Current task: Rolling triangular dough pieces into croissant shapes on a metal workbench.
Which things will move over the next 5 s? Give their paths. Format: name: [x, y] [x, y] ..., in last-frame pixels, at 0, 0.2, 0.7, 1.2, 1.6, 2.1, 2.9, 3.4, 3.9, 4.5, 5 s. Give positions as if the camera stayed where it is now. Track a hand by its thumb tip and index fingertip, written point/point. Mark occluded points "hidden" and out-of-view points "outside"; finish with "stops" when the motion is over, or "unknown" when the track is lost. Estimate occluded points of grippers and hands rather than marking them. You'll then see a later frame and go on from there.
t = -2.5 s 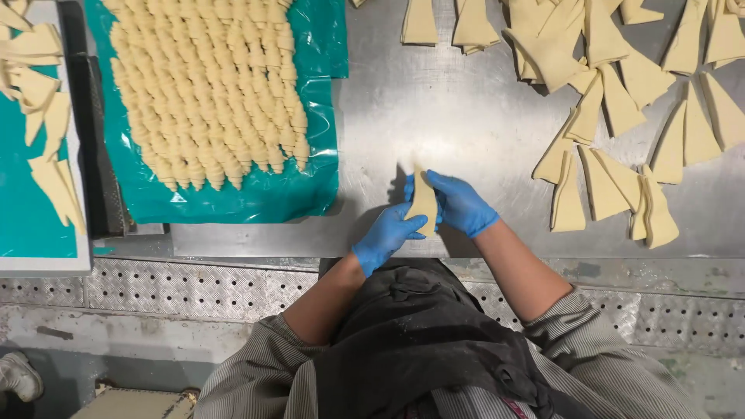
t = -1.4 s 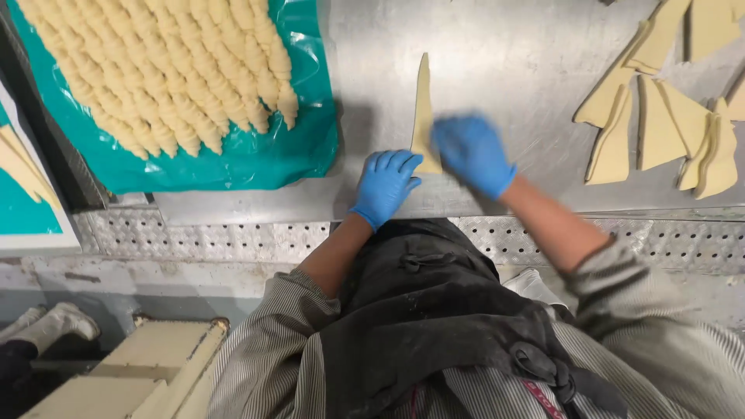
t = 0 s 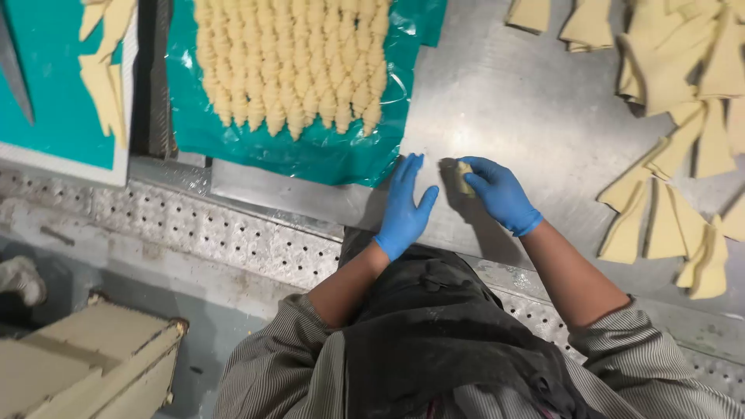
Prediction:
dough triangle for a croissant: [464, 177] [455, 181] [450, 197] [440, 194] [400, 188] [370, 173] hidden hidden hidden hidden hidden
dough triangle for a croissant: [530, 13] [530, 13] [530, 13] [530, 13] [530, 13] [530, 13] [530, 13] [530, 13] outside [518, 75] [511, 134]
small stack of dough triangles: [527, 20] [527, 20] [527, 20] [527, 20] [527, 20] [527, 20] [527, 20] [527, 20] outside [576, 75] [638, 121]
left hand: [436, 189]/[421, 154] [432, 188]/[434, 167] [407, 195]/[416, 181] [398, 190]/[409, 172] [364, 179]/[375, 166] [351, 171]/[362, 165] [299, 130]/[240, 86] [468, 114]/[474, 62] [508, 2]/outside [568, 82]/[563, 74] [574, 139]/[569, 121]
right hand: [466, 175]/[463, 159] [472, 175]/[457, 161] [467, 203]/[453, 177] [451, 206]/[440, 178] [404, 194]/[397, 169] [373, 185]/[370, 163] [317, 168]/[335, 125] [529, 179]/[552, 163] [585, 219]/[593, 208] [614, 119]/[642, 97] [597, 141]/[592, 132]

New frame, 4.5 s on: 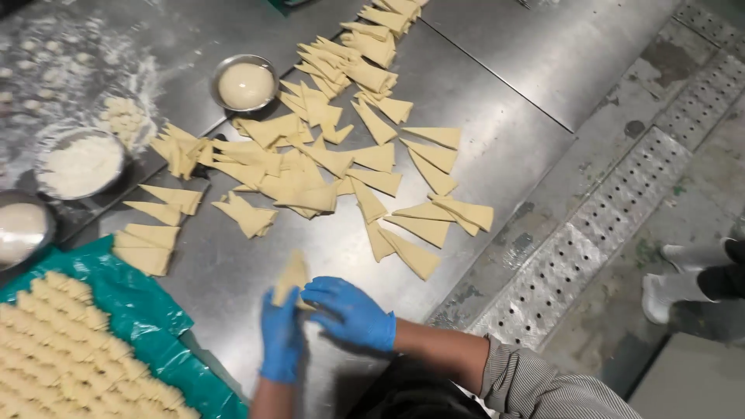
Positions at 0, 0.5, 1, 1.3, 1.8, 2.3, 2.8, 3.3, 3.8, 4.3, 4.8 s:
dough triangle for a croissant: [291, 277] [329, 316] [417, 219] [384, 251] [381, 260] [372, 257] [358, 261] [376, 268] [367, 256] [349, 252] [359, 287]
small stack of dough triangles: [290, 283] [312, 329] [248, 293] [185, 301] stops
left hand: [292, 290]/[288, 284] [326, 333]/[313, 321] [260, 282]/[258, 273] [312, 274]/[346, 277] [332, 306]/[341, 295] [366, 330]/[340, 302] [379, 337]/[352, 304] [363, 326]/[359, 321] [360, 338]/[343, 315] [327, 366]/[294, 355] [287, 383]/[288, 361]
right hand: [313, 320]/[306, 296] [329, 331]/[325, 323] [394, 238]/[391, 237] [343, 293]/[335, 284] [307, 285]/[302, 292] [307, 288]/[305, 286] [275, 265]/[273, 260] [367, 318]/[354, 310] [372, 337]/[349, 316] [335, 336]/[310, 330] [285, 362]/[277, 354]

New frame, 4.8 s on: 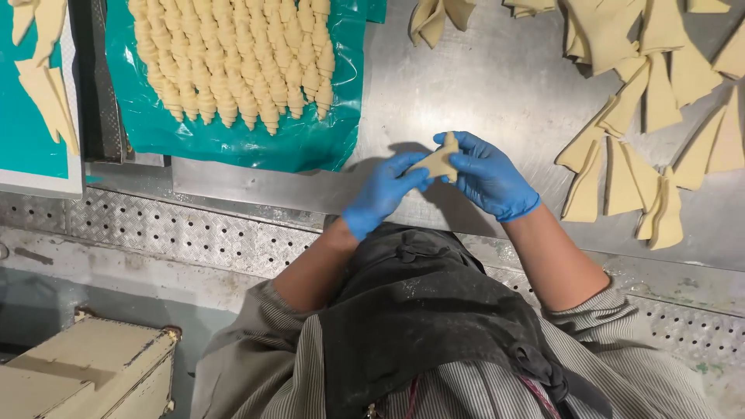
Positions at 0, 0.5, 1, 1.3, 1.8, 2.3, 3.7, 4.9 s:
dough triangle for a croissant: [439, 161] [421, 185] [403, 181] [386, 174] [348, 151] [361, 116] hidden hidden
dough triangle for a croissant: [584, 186] [584, 186] [584, 186] [584, 186] [584, 186] [584, 186] [582, 145] [610, 123]
flat dough triangle: hidden hidden hidden hidden hidden hidden [556, 159] [533, 22]
left hand: [424, 167]/[429, 153] [384, 181]/[393, 167] [375, 184]/[387, 172] [362, 175]/[371, 163] [313, 147]/[328, 140] [325, 115]/[300, 66] [331, 152]/[279, 140] [548, 118]/[566, 146]
right hand: [454, 155]/[441, 139] [443, 189]/[422, 163] [412, 192]/[397, 164] [391, 187]/[376, 161] [358, 160]/[354, 133] [358, 123]/[369, 113] [564, 155]/[588, 145] [625, 96]/[618, 88]

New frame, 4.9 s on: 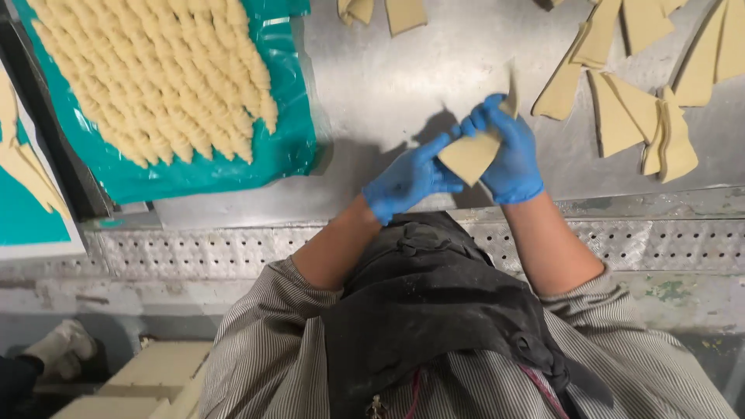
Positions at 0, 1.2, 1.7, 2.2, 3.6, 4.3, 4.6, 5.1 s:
dough triangle for a croissant: [475, 151] [416, 120] [420, 129] [420, 122] [323, 207] [314, 211] stops
left hand: [436, 135]/[467, 158] [417, 190]/[417, 160] [407, 187]/[410, 183] [414, 193]/[413, 157] [279, 225]/[291, 214] [260, 235]/[269, 212] [254, 229]/[261, 211] [253, 219]/[264, 206]
right hand: [499, 107]/[488, 100] [425, 154]/[421, 135] [432, 191]/[426, 181] [421, 198]/[422, 164] [328, 206]/[314, 181] [306, 222]/[294, 195] [293, 225]/[281, 199] [290, 229]/[279, 199]

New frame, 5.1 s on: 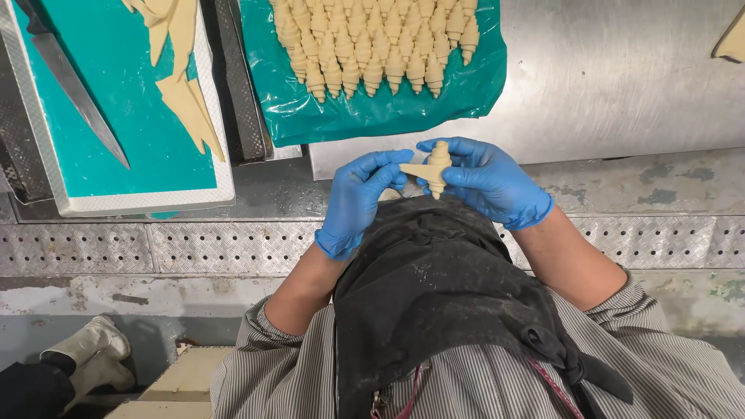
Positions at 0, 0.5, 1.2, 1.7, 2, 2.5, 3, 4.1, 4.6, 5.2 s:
dough triangle for a croissant: [433, 170] [440, 107] [485, 66] [485, 66] [485, 66] [485, 66] [485, 66] [651, 85] [674, 82] hidden
green-lined tray of croissants: [375, 44] [375, 44] outside outside [484, 34] [571, 60] [603, 124] [479, 132] [479, 128] [595, 125]
left hand: [399, 168]/[407, 157] [366, 129]/[350, 108] [289, 82]/[269, 82] [295, 162]/[305, 155] [393, 208]/[386, 212] outside [415, 42]/[415, 68] [358, 89]/[361, 114] [358, 81]/[358, 106] [402, 67]/[397, 88]
right hand: [444, 175]/[424, 150] [451, 109]/[451, 86] [509, 72]/[528, 48] [495, 88]/[479, 97] [596, 166]/[582, 157] [626, 192]/[589, 177] [672, 214]/[635, 207] [688, 89]/[690, 73] outside/[744, 119] [694, 172]/[650, 171]

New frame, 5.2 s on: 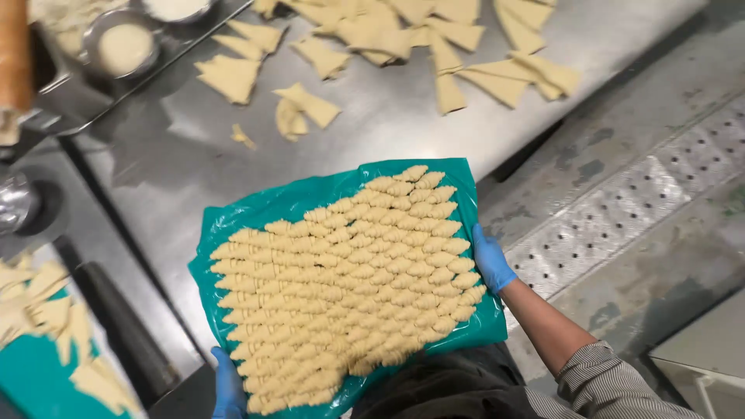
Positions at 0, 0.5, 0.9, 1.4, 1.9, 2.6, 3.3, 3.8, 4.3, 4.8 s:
green-lined tray of croissants: [346, 285] [443, 195] [578, 136] [655, 42] [631, 18] hidden hidden hidden hidden hidden
black-handled kitchen knife: [51, 398] [51, 398] [51, 398] [51, 398] [51, 398] [51, 398] [51, 398] outside outside outside
white tray with green liner and dough scraps: [52, 343] [52, 343] [52, 343] [52, 343] [52, 343] [52, 343] [52, 343] outside outside [304, 309]
left hand: [217, 346]/[242, 341] [303, 197]/[328, 203] [438, 84]/[450, 109] [526, 2]/outside [431, 203]/[429, 194] [373, 322]/[376, 308] outside outside outside outside
right hand: [476, 224]/[460, 237] [608, 178]/[579, 190] outside/[725, 190] outside outside [450, 224]/[444, 212] [326, 414]/[332, 416] [300, 403]/[314, 398] [311, 350]/[324, 352] [377, 263]/[388, 266]

